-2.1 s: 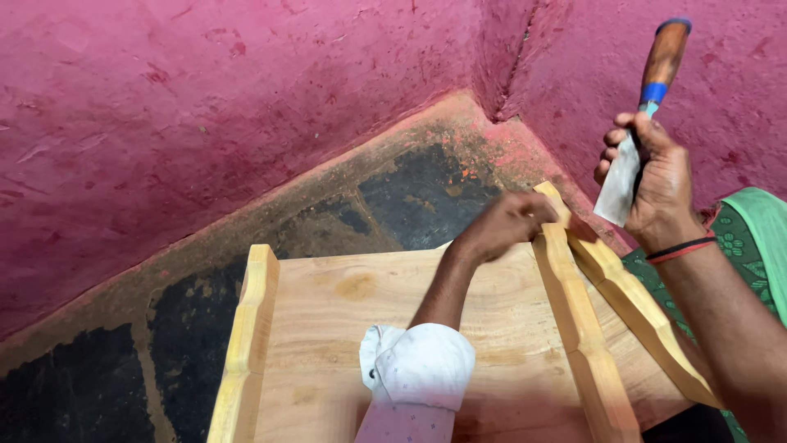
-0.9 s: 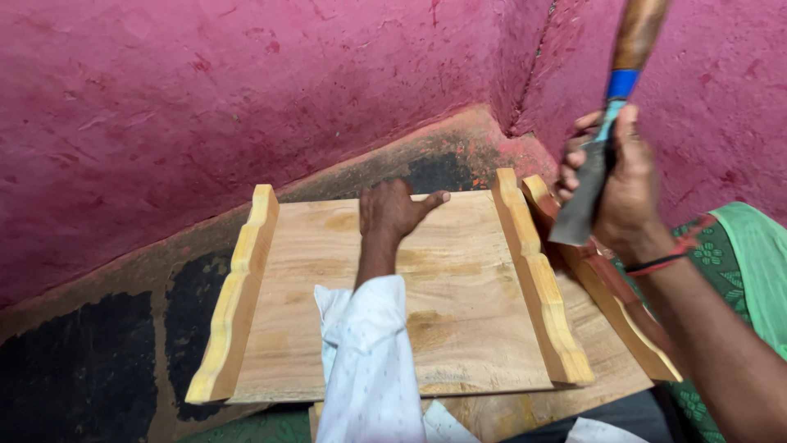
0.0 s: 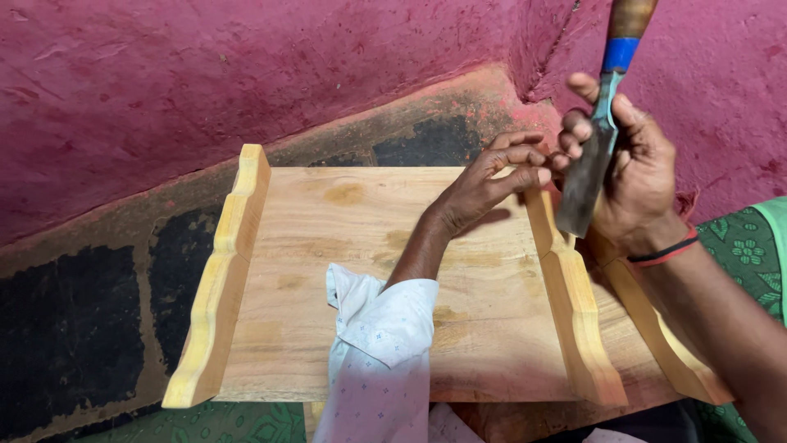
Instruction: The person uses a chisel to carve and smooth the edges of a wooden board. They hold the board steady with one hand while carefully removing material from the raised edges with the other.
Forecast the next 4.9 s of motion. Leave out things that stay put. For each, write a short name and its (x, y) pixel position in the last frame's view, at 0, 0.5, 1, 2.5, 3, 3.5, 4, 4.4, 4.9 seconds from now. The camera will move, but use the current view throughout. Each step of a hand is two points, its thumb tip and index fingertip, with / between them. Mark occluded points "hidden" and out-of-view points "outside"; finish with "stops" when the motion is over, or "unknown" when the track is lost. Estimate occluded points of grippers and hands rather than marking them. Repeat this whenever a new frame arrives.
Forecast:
chisel with wooden handle and blue band: (606, 98) (584, 104) (571, 111) (578, 109) (577, 111) (574, 114) (576, 116) (581, 116) (591, 112)
left hand: (543, 179)/(549, 161) (563, 208)/(553, 203) (558, 214)/(552, 209) (560, 211)/(557, 213) (557, 213)/(559, 206) (557, 219)/(557, 204) (554, 220)/(557, 204) (556, 221)/(547, 218) (554, 222)/(548, 224)
right hand: (627, 98)/(583, 101) (575, 114)/(561, 93) (562, 120)/(545, 98) (569, 115)/(555, 92) (568, 122)/(556, 94) (564, 126)/(552, 101) (564, 130)/(553, 106) (567, 132)/(556, 104) (578, 125)/(567, 102)

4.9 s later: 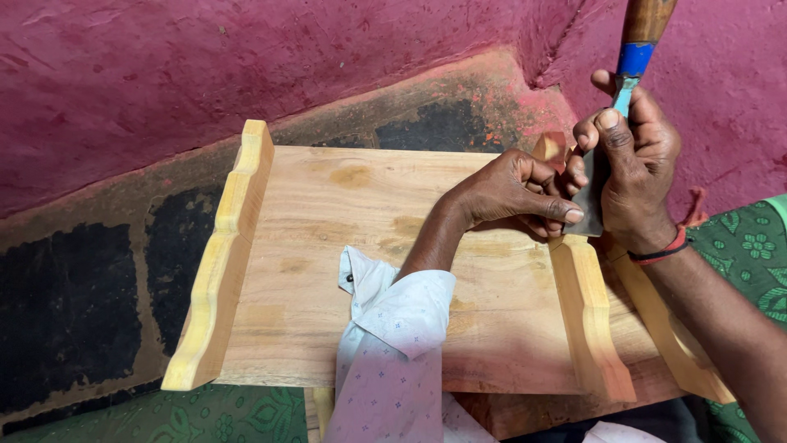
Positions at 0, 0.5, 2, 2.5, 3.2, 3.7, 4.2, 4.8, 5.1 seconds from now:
chisel with wooden handle and blue band: (623, 96) (610, 104) (705, 96) (653, 92) (658, 104) (630, 111) (680, 97) (637, 100) (641, 101)
left hand: (574, 212)/(566, 214) (570, 219)/(569, 206) (561, 207)/(554, 199) (579, 191)/(568, 203) (583, 221)/(567, 217) (578, 223)/(553, 214) (586, 178)/(572, 208) (585, 202)/(572, 211) (585, 202)/(573, 212)
right hand: (609, 110)/(596, 85) (593, 123)/(584, 95) (679, 91)/(665, 110) (646, 91)/(624, 118) (617, 111)/(632, 124) (595, 126)/(608, 132) (670, 88)/(659, 111) (606, 102)/(616, 117) (611, 114)/(611, 114)

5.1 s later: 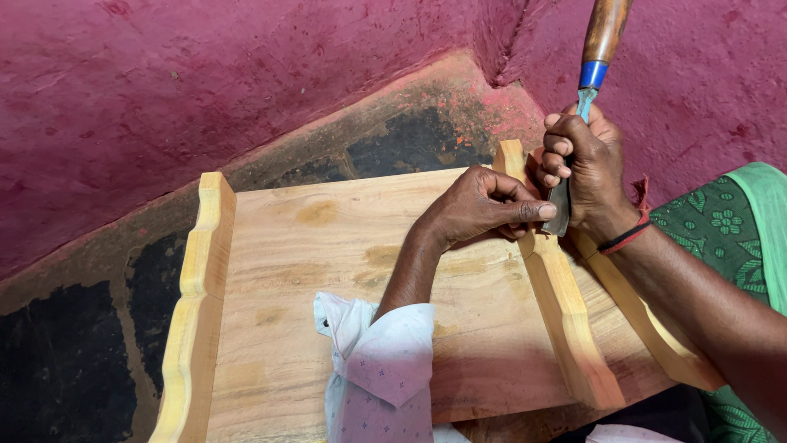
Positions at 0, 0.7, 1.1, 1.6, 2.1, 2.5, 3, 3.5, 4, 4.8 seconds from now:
chisel with wooden handle and blue band: (584, 103) (580, 104) (582, 117) (605, 104) (602, 108) (601, 108) (579, 121) (617, 108) (631, 115) (603, 127)
right hand: (559, 119)/(559, 119) (552, 125)/(564, 128) (551, 139)/(568, 140) (576, 123)/(586, 126) (575, 130)/(585, 129) (575, 136)/(582, 134) (556, 151)/(564, 148) (587, 129)/(596, 131) (584, 131)/(597, 135) (562, 154)/(579, 156)

